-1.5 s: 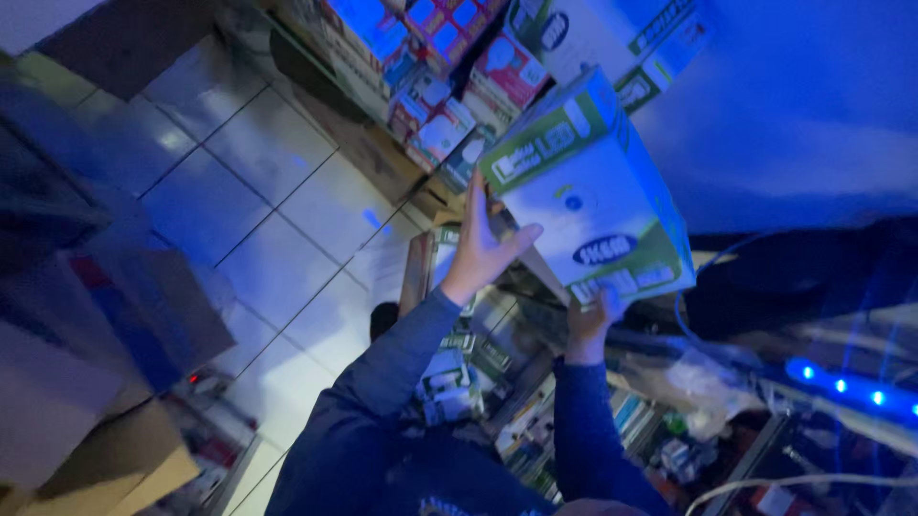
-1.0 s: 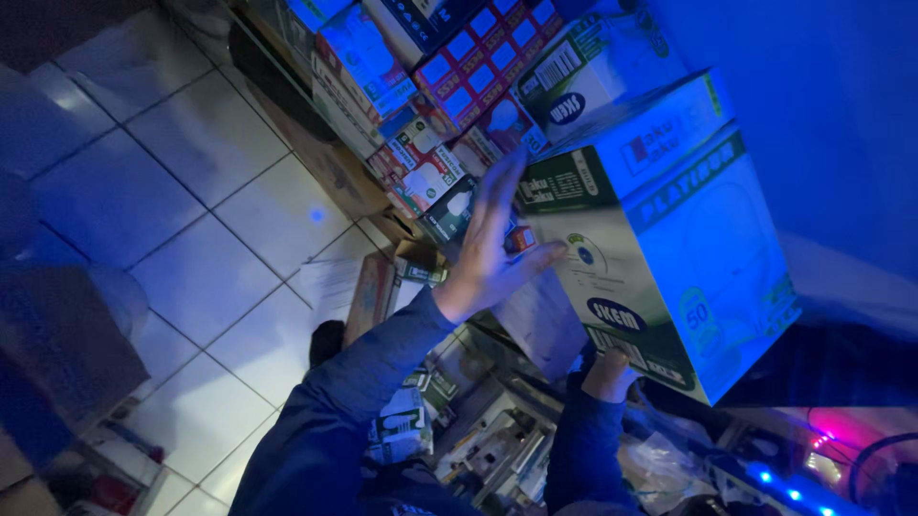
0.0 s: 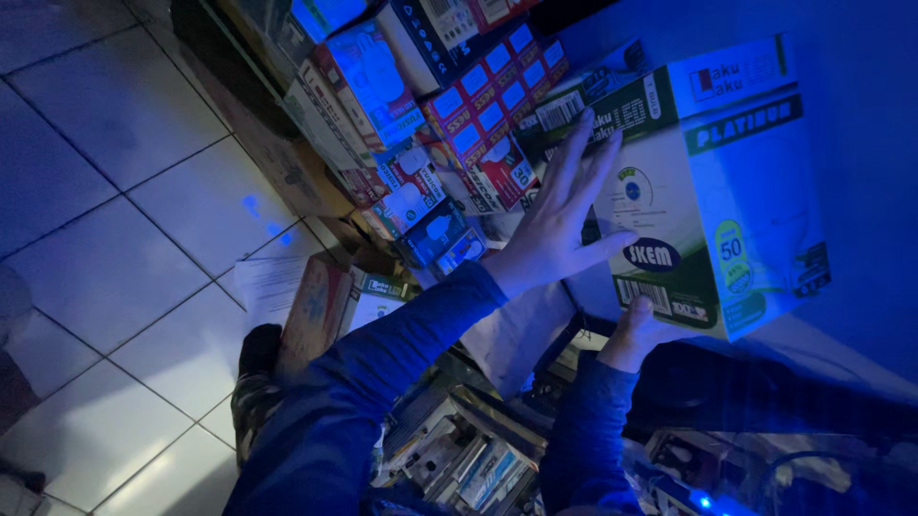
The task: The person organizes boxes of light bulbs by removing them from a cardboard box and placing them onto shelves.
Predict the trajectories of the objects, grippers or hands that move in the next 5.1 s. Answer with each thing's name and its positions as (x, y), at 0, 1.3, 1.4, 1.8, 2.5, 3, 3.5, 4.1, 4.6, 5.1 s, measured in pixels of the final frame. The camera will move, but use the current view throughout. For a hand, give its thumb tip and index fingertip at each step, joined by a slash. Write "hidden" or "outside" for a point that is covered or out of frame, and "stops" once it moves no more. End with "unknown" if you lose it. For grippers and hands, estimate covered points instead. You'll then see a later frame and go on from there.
large green and white SKEM LED bulb box: (677, 193) (702, 150) (705, 125) (707, 138) hidden hidden hidden hidden hidden hidden
white and green box with bulb picture: (351, 455) (351, 455) (351, 455) (351, 455) (351, 455) (355, 433) (349, 436) (343, 433) (337, 430) (331, 427)
long narrow cardboard carton of bulb boxes: (341, 322) (341, 322) (341, 322) (341, 322) (341, 322) (341, 322) (341, 322) (341, 322) (341, 322) (331, 346)
left hand: (632, 239)/(612, 135) (637, 231)/(627, 162) (638, 229)/(640, 155) (592, 266)/(595, 197) (406, 433)/(392, 399) (380, 472)/(350, 438) (380, 481)/(354, 448) (364, 478)/(336, 448) (355, 467)/(333, 438) (330, 384)/(303, 373)
right hand: (642, 303)/(725, 292) (632, 263)/(644, 270) (618, 252)/(651, 245) (570, 292)/(615, 275) (416, 424)/(434, 398) (387, 461)/(408, 431) (382, 473)/(404, 443) (370, 470)/(393, 438) (370, 458)/(372, 446) (370, 447)/(389, 450)

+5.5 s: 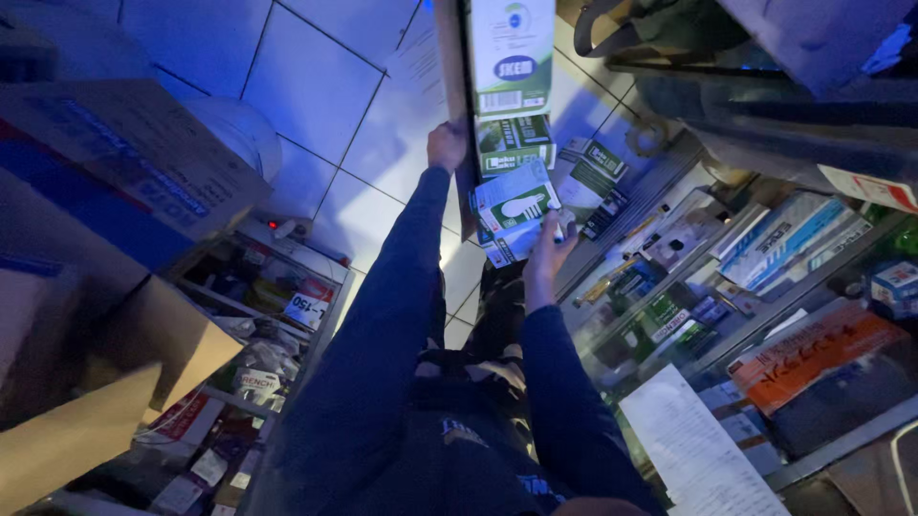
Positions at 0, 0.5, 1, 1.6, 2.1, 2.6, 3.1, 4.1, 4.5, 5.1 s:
white and green box with bulb picture: (515, 202) (457, 167) (431, 142) (456, 171) (464, 186) (438, 213) (260, 35) hidden hidden hidden
small SKEM Platinum LED bulb box: (516, 244) (470, 207) (461, 176) (485, 200) (511, 210) (553, 241) (590, 114) hidden hidden outside
long narrow cardboard carton of bulb boxes: (502, 122) (419, 85) (375, 33) stops
left hand: (465, 120)/(459, 122) (380, 111)/(383, 110) (361, 132)/(402, 135) (412, 182)/(431, 169) (426, 210)/(430, 186) (378, 195)/(409, 155) (254, 63)/outside outside outside outside
right hand: (554, 208)/(575, 215) (500, 159)/(531, 159) (473, 144)/(523, 137) (489, 191)/(511, 174) (509, 217)/(544, 202) (536, 287)/(622, 254) (539, 220)/(768, 119) outside outside outside

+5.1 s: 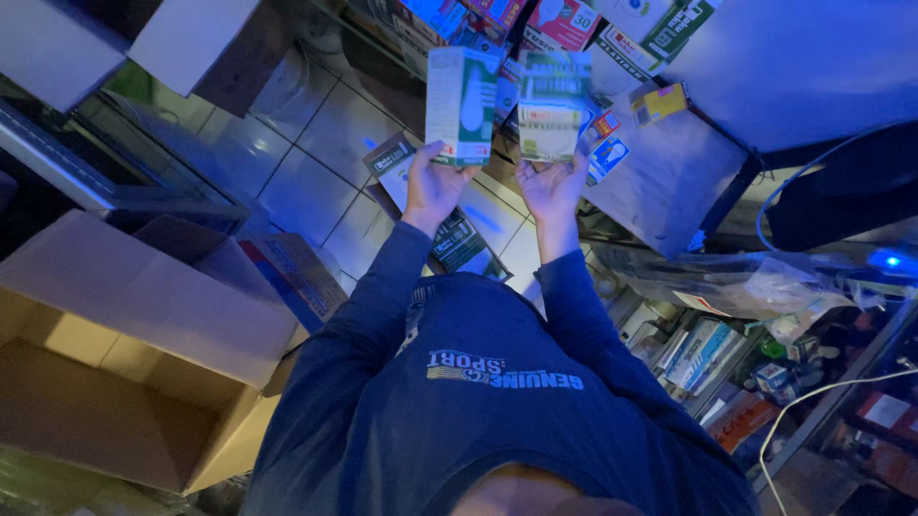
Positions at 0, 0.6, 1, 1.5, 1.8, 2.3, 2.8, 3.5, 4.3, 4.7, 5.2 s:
white and green box with bulb picture: (462, 106) (483, 101) (480, 93) (485, 86) (472, 87) (461, 96) (475, 101) outside outside stops
small SKEM Platinum LED bulb box: (552, 106) (543, 150) (538, 141) (543, 126) (579, 47) outside stops
left hand: (438, 144)/(457, 126) (454, 138)/(482, 123) (452, 131)/(474, 115) (459, 123)/(479, 106) (449, 126)/(469, 107) (442, 133)/(460, 114) (455, 135)/(474, 120) (483, 37)/(468, 3) outside outside (491, 156)/(491, 134)
right hand: (579, 148)/(546, 132) (556, 142)/(534, 134) (553, 137)/(538, 130) (579, 132)/(555, 119) (639, 44)/(594, 30) (599, 1)/(594, 6) (584, 5)/outside (517, 61)/(531, 26) (481, 48)/outside (491, 52)/(519, 1) (545, 157)/(555, 130)

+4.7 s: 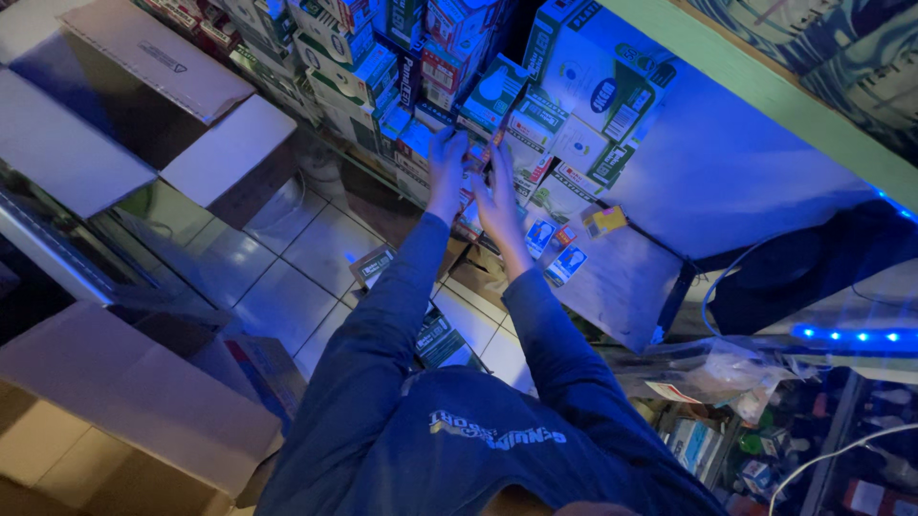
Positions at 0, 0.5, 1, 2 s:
left hand: (461, 138)/(455, 129) (476, 254)/(475, 238) (499, 342)/(494, 322) (542, 474)/(539, 461)
right hand: (475, 177)/(495, 145) (521, 256)/(527, 235) (523, 343)/(530, 318) (571, 487)/(575, 473)

